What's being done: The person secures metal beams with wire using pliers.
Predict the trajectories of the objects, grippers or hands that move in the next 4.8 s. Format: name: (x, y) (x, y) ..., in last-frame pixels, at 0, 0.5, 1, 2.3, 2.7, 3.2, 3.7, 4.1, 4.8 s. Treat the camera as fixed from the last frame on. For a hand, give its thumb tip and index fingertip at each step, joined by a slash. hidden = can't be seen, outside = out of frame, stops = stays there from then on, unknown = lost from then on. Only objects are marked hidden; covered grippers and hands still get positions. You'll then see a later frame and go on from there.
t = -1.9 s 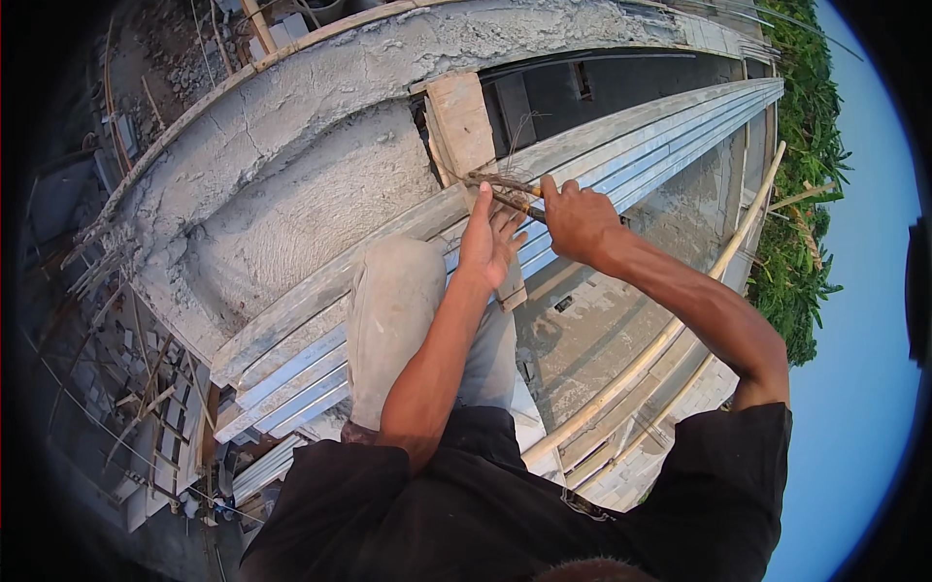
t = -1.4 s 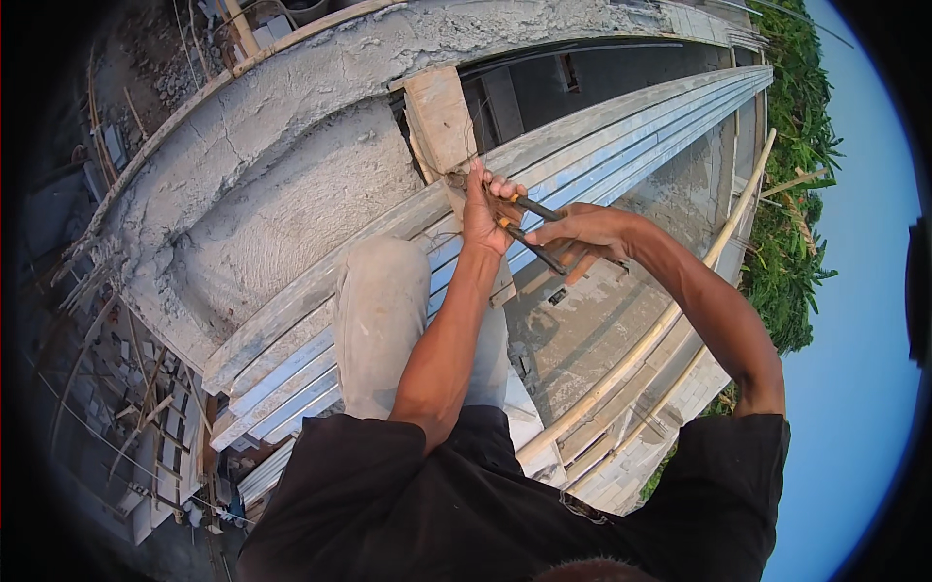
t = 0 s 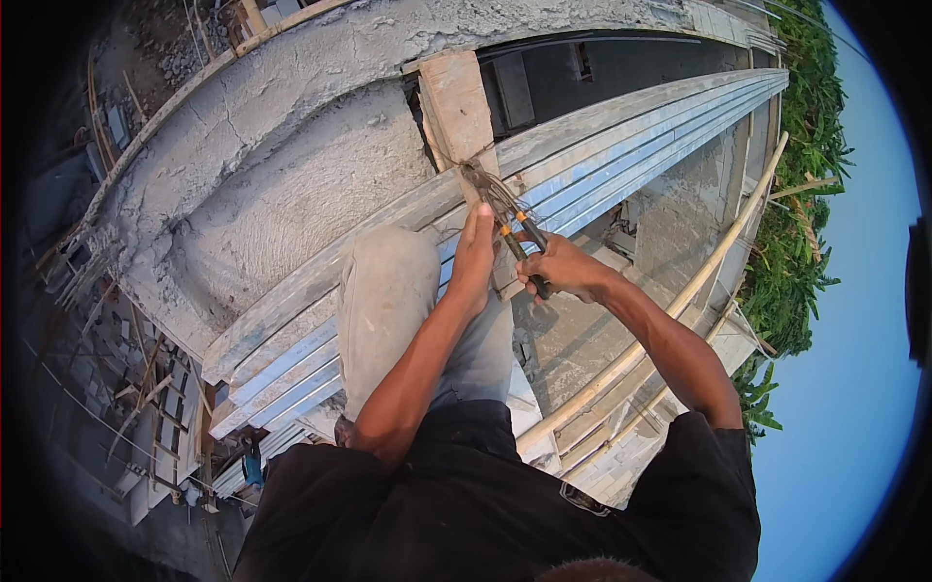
black and orange pliers: (505, 215) (499, 217) (512, 196) (512, 194) (507, 212) (506, 211) (503, 212) (560, 258) (483, 394)
left hand: (489, 208)/(504, 206) (507, 221)/(472, 197) (499, 151)/(518, 169) (498, 150)/(505, 168) (467, 155)/(484, 180) (494, 150)/(502, 172) (481, 171)/(499, 177) (560, 258)/(548, 244) (463, 194)/(460, 191)
right hand: (518, 267)/(518, 264) (502, 272)/(503, 247) (555, 229)/(552, 180) (550, 250)/(553, 218) (536, 241)/(524, 229) (536, 264)/(552, 217) (523, 273)/(527, 231) (552, 314)/(582, 268) (477, 417)/(501, 406)

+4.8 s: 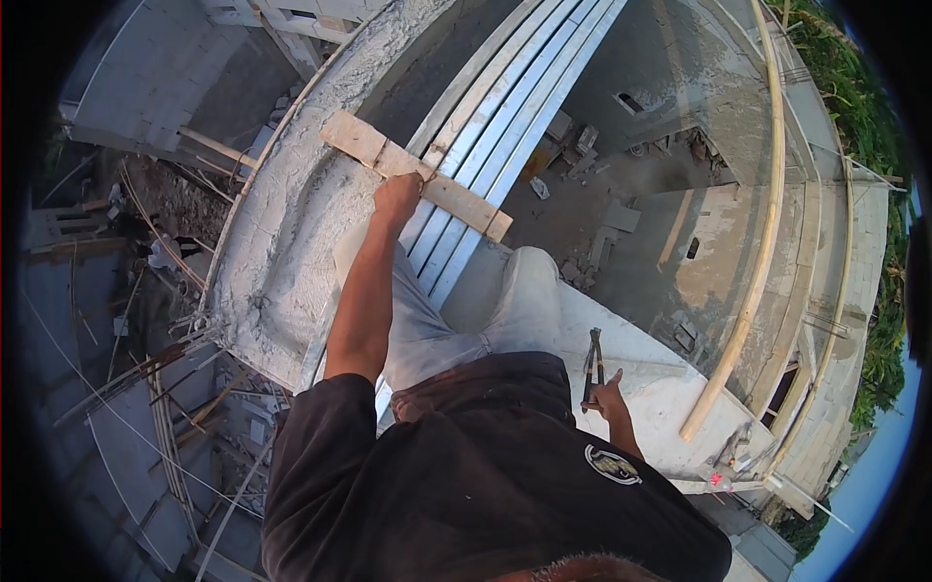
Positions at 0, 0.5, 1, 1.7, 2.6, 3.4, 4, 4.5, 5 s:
black and orange pliers: (594, 367) (590, 381) (642, 319) (699, 319) (682, 301) (734, 312) (579, 266) (518, 218) (477, 172)
thin tie wire strands: hidden hidden (625, 267) (681, 284) (698, 193) hidden hidden hidden hidden
left hand: (412, 184)/(416, 185) (432, 189)/(420, 161) (638, 298)/(622, 272) (685, 293)/(678, 284) (695, 230)/(681, 246) (694, 266)/(653, 187) (465, 182)/(443, 157) (438, 190)/(445, 199) (451, 195)/(460, 190)
right hand: (593, 393)/(623, 374) (584, 398)/(601, 387) (629, 379)/(643, 332) (662, 354)/(693, 326) (648, 348)/(660, 327) (684, 358)/(697, 347) (569, 305)/(565, 273) (539, 239)/(524, 225) (507, 182)/(486, 176)

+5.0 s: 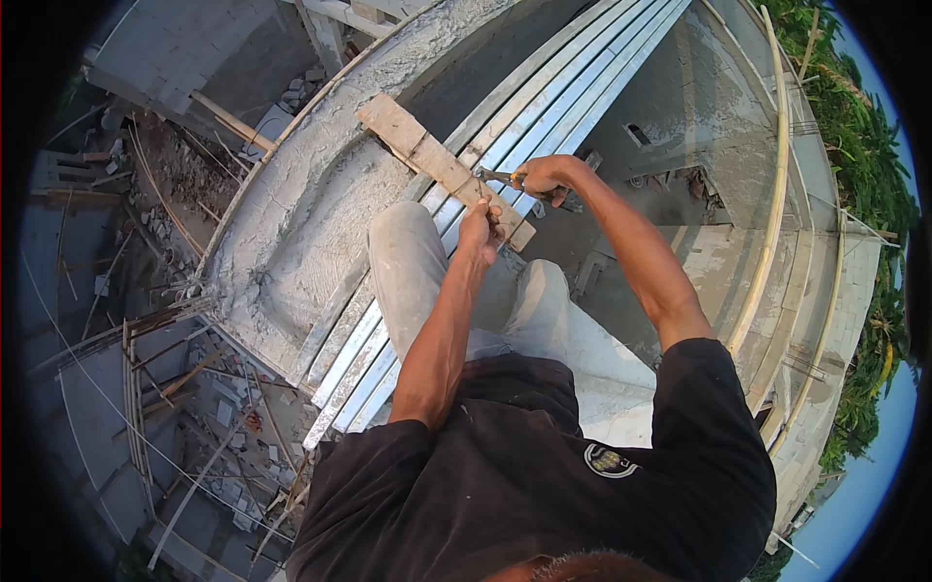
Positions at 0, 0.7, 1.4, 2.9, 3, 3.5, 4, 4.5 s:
black and orange pliers: (513, 180) (511, 179) (513, 193) (521, 202) (518, 191) (520, 192) (518, 183) (521, 197)
left hand: (484, 199)/(492, 196) (490, 203)/(497, 198) (497, 165)/(500, 177) (534, 192)/(536, 202) (505, 166)/(523, 177) (495, 168)/(507, 179) (492, 158)/(511, 173) (491, 168)/(501, 187)
right hand: (541, 195)/(518, 186) (528, 189)/(527, 183) (542, 220)/(531, 189) (557, 230)/(563, 208) (564, 211)/(562, 187) (540, 203)/(553, 209) (560, 198)/(528, 151) (532, 210)/(552, 214)

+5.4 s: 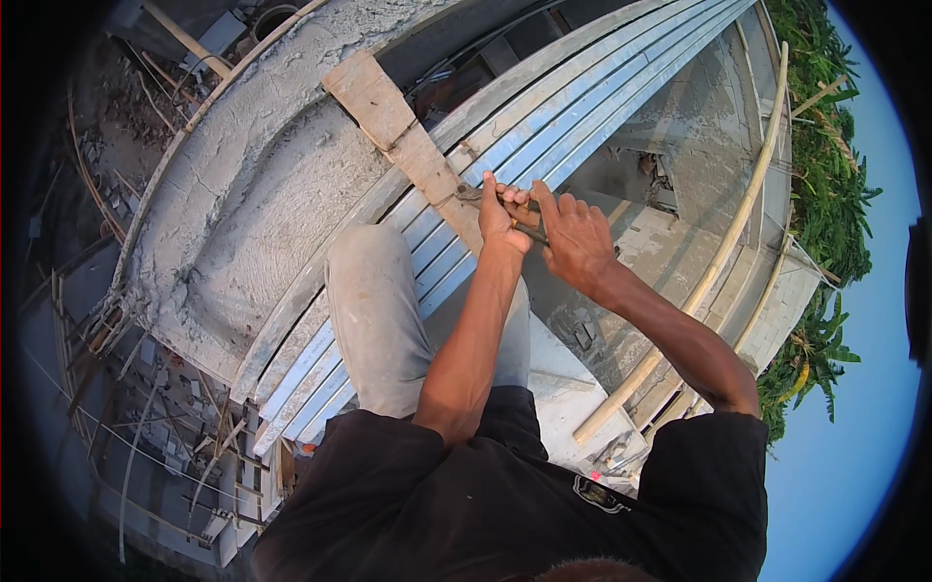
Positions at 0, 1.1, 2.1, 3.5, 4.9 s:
black and orange pliers: (513, 214) (510, 221) (503, 223) (504, 228) (557, 385)
left hand: (485, 175)/(500, 194) (468, 183)/(493, 185) (485, 176)/(496, 197) (480, 186)/(502, 194) (301, 235)/(281, 204)
right hand: (556, 235)/(550, 193) (539, 242)/(563, 158) (551, 256)/(531, 204) (529, 279)/(532, 228) (510, 357)/(535, 356)

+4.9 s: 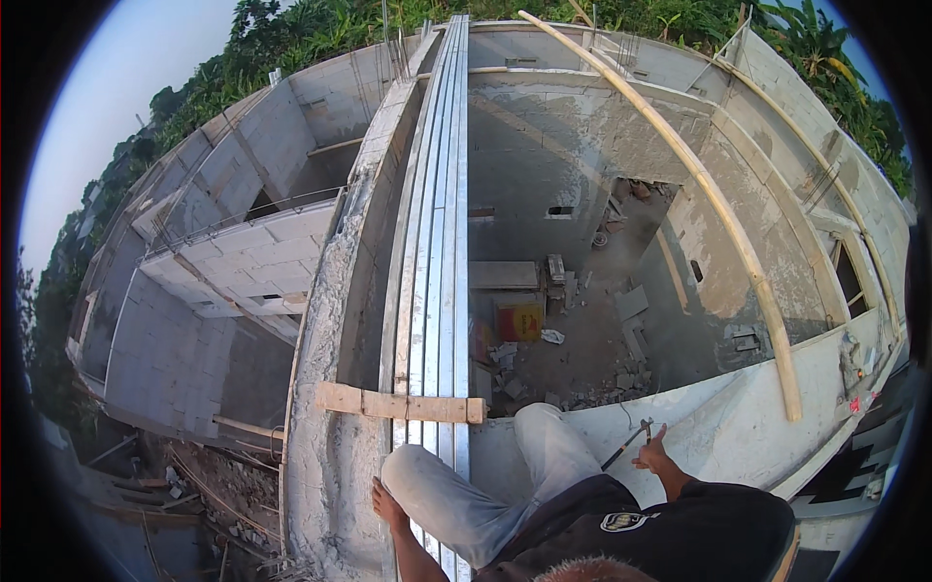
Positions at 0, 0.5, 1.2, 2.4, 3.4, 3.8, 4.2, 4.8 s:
black and orange pliers: (635, 438) (668, 461) hidden hidden hidden (674, 451) stops
left hand: (396, 489)/(370, 477) (386, 477)/(383, 473) (383, 478)/(387, 478) (406, 486)/(406, 489) (380, 496)/(386, 495) (307, 438)/(361, 392) (569, 405)/(658, 345) (553, 436)/(653, 402)
right hand: (642, 449)/(665, 425) (651, 471)/(670, 448) (476, 333)/(488, 337) (484, 338)/(486, 355) (462, 367)/(489, 367) (448, 399)/(469, 387) (449, 412)/(466, 395) (458, 411)/(475, 394)

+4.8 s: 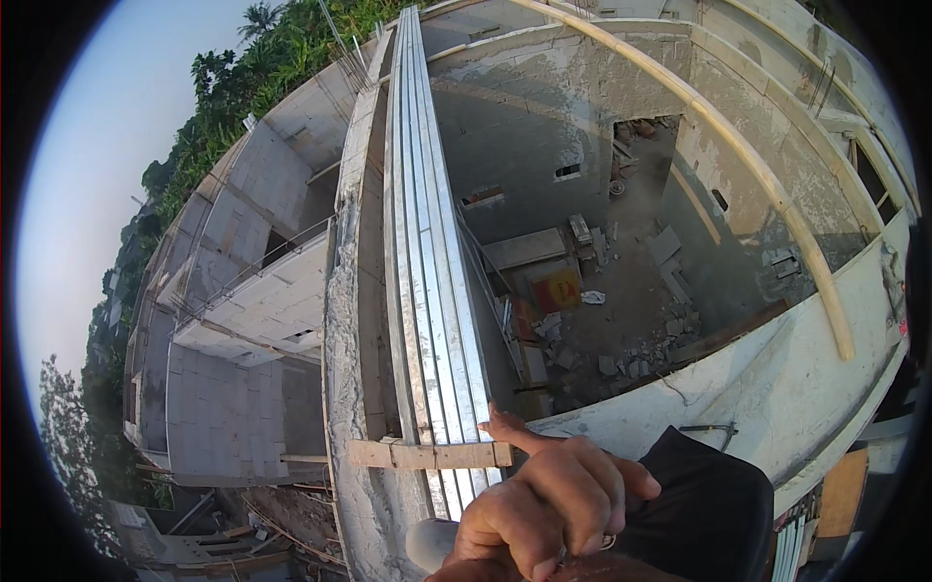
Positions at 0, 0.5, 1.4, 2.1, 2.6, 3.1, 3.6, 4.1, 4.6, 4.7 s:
left hand: (428, 576)/(541, 564) outside outside (543, 536)/(566, 478) (536, 577)/(558, 541) (426, 447)/(414, 420) (476, 472)/(470, 441) (483, 468)/(470, 439) (477, 471)/(467, 444) (484, 467)/(476, 439)
right hand: (479, 426)/(494, 403) (471, 428)/(485, 405) (472, 427)/(487, 400) (474, 428)/(488, 402) (474, 428)/(489, 401) (472, 429)/(487, 403) (485, 428)/(493, 410) (417, 105)/(406, 67) (371, 172)/(353, 94) (369, 199)/(344, 121)

